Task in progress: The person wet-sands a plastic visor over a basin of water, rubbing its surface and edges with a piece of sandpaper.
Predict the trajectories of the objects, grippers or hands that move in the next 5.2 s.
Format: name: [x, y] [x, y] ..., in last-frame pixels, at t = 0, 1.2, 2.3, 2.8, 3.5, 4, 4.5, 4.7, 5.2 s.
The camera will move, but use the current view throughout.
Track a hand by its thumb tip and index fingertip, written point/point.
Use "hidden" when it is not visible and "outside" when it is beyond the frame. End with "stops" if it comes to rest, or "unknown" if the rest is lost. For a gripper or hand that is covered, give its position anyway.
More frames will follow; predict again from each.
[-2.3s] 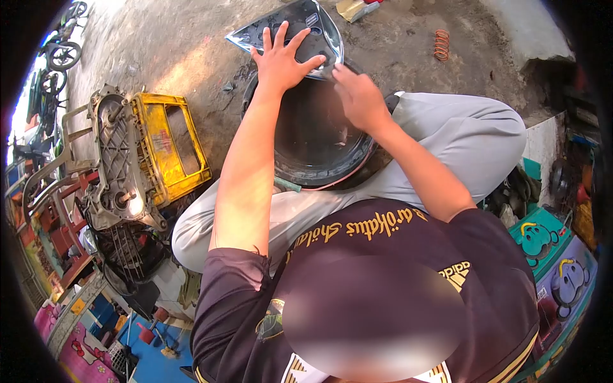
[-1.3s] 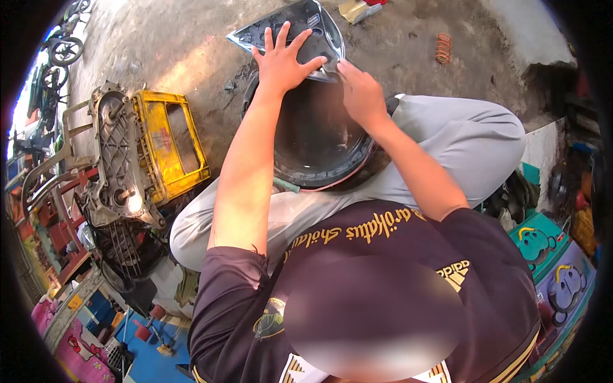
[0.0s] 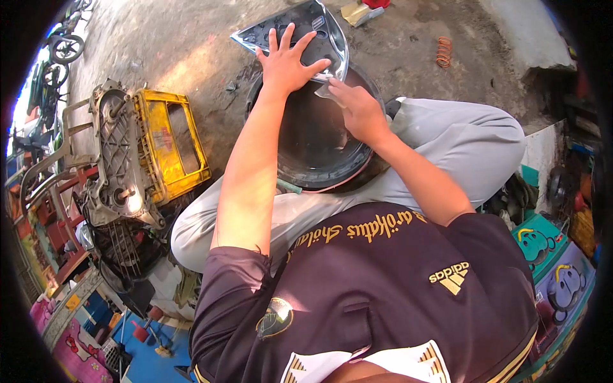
black plastic visor with chrome trim: [297, 36] [299, 34] [307, 62] [309, 71] [312, 87] [309, 104] [311, 106] [322, 109] [317, 114]
dark piece of sandpaper: [326, 91] [326, 85] [373, 51] [378, 69] [370, 67] [358, 76] [367, 76] [382, 85] [374, 85]
left hand: [328, 65]/[312, 32] [327, 64]/[313, 32] [318, 108]/[322, 74] [316, 119]/[327, 90] [314, 114]/[293, 85] [297, 112]/[254, 107] [302, 113]/[248, 96] [311, 119]/[237, 100] [297, 116]/[238, 111]
right hand: [344, 105]/[332, 88] [344, 98]/[333, 85] [374, 55]/[368, 54] [375, 71]/[371, 69] [367, 69]/[368, 60] [360, 78]/[353, 74] [371, 77]/[361, 70] [385, 85]/[375, 76] [379, 86]/[370, 82]

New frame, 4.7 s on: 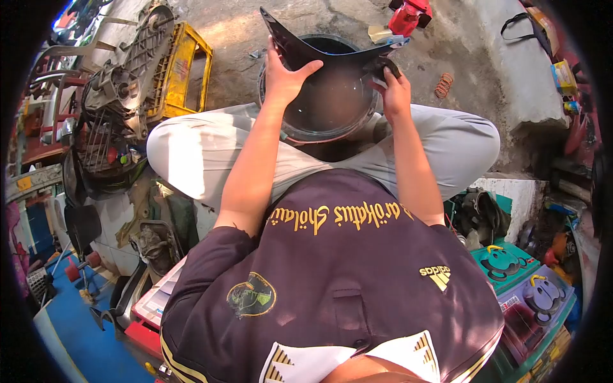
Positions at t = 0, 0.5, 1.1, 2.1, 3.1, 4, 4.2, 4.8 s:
black plastic visor with chrome trim: [330, 67] [325, 71] [323, 77] [324, 88] [323, 91] [324, 89] stops
dark piece of sandpaper: [382, 67] [376, 67] [359, 72] [344, 91] [353, 75] [364, 75] [363, 74] [359, 82]
left hand: [321, 64]/[269, 40] [311, 60]/[266, 47] [314, 76]/[281, 61] [318, 93]/[280, 67] [303, 81]/[308, 89] [306, 82]/[312, 91] [309, 77]/[321, 89] [305, 82]/[310, 95]
right hand: [384, 67]/[378, 59] [379, 68]/[373, 65] [358, 77]/[355, 76] [343, 93]/[341, 87] [353, 80]/[352, 80] [362, 77]/[361, 82] [361, 78]/[360, 83] [357, 85]/[357, 85]

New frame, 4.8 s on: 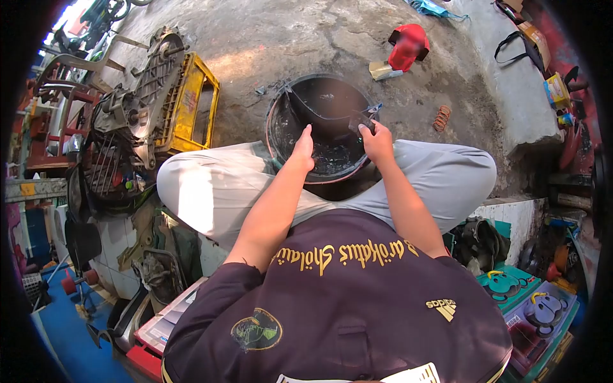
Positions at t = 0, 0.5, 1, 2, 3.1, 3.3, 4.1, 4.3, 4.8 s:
dark piece of sandpaper: [362, 123] [345, 138] [340, 143] [364, 120] [359, 131] [364, 116] [362, 112] [366, 111] [373, 104]
left hand: [310, 122]/[314, 134] [305, 117]/[311, 128] [300, 117]/[306, 127] [322, 124]/[292, 105] [319, 129]/[311, 113] [330, 140]/[316, 136] [332, 131]/[340, 133] [328, 118]/[334, 115] [336, 149]/[329, 147]
right hand: [360, 126]/[359, 126] [350, 143]/[350, 141] [346, 150]/[348, 146] [359, 126]/[358, 125] [356, 132]/[354, 128] [363, 118]/[362, 116] [361, 113]/[359, 111] [366, 113]/[364, 112] [373, 106]/[373, 104]

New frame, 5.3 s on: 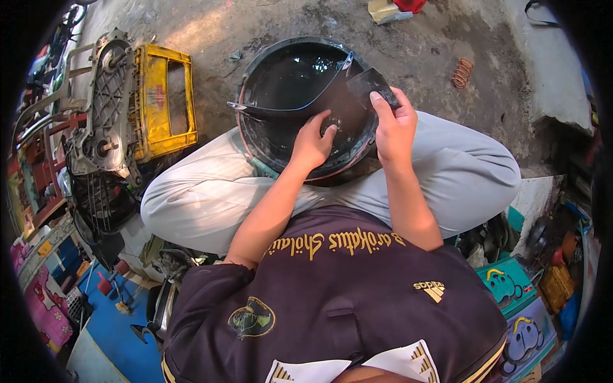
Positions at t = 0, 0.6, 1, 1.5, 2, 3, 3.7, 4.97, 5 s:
black plastic visor with chrome trim: [312, 115] [309, 114] [276, 67] [272, 65] [265, 61] [270, 56] [278, 70] stops
dark piece of sandpaper: [372, 88] [375, 86] [391, 86] [403, 49] [353, 60] [369, 47] [346, 71] [331, 79] [338, 66]
left hand: [333, 127]/[325, 111] [305, 119]/[301, 105] [258, 72]/[241, 59] [235, 57]/[225, 55] [250, 69]/[244, 53] [279, 95]/[271, 69] [304, 114]/[308, 74] [305, 113]/[319, 70] [305, 112]/[318, 70]
right hand: [373, 93]/[373, 86] [376, 89]/[384, 77] [394, 92]/[401, 81] [402, 51]/[403, 50] [348, 62]/[345, 53] [363, 45]/[363, 41] [355, 80]/[347, 63] [349, 82]/[338, 69] [351, 75]/[342, 62]

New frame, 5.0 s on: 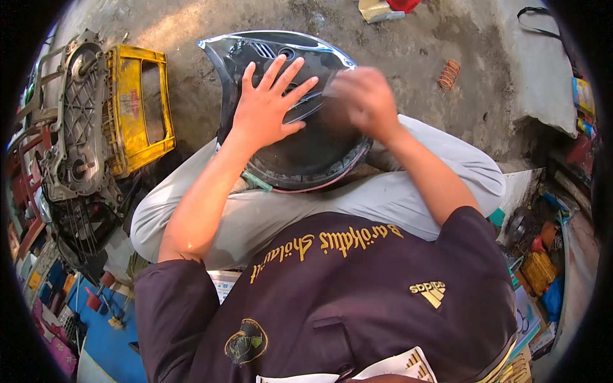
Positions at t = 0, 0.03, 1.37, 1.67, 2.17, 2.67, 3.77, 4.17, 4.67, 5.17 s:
dark piece of sandpaper: [330, 90] [339, 77] [336, 87] [342, 82] [339, 89] [338, 77] [323, 70] [324, 73] [329, 79] [334, 84]
right hand: [348, 94]/[340, 81] [352, 87]/[344, 74] [351, 88]/[341, 79] [357, 90]/[348, 80] [354, 93]/[342, 84] [348, 87]/[337, 78] [327, 79]/[327, 73] [329, 80]/[328, 78] [336, 85]/[334, 83] [349, 96]/[336, 88]

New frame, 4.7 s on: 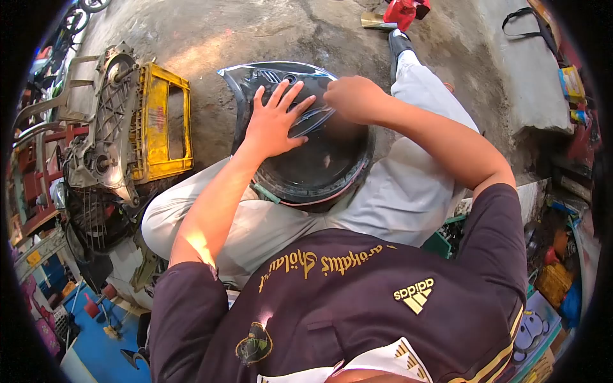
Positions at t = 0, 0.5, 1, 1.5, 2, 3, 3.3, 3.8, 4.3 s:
dark piece of sandpaper: [329, 100] [333, 105] [322, 110] [331, 104] [334, 98] [331, 105] [324, 109] [330, 103] [412, 132]
left hand: [302, 138]/[314, 98] [301, 136]/[314, 97] [301, 136]/[314, 97] [301, 136]/[313, 96] [303, 136]/[313, 94] [303, 131]/[311, 87] [302, 133]/[312, 90] [310, 99]/[307, 73] [315, 102]/[310, 76]
right hand: [335, 105]/[334, 104] [347, 115]/[335, 108] [337, 115]/[330, 110] [330, 109]/[327, 100] [335, 109]/[332, 96] [333, 111]/[330, 102] [331, 112]/[328, 104] [334, 112]/[331, 104] [400, 136]/[399, 123]

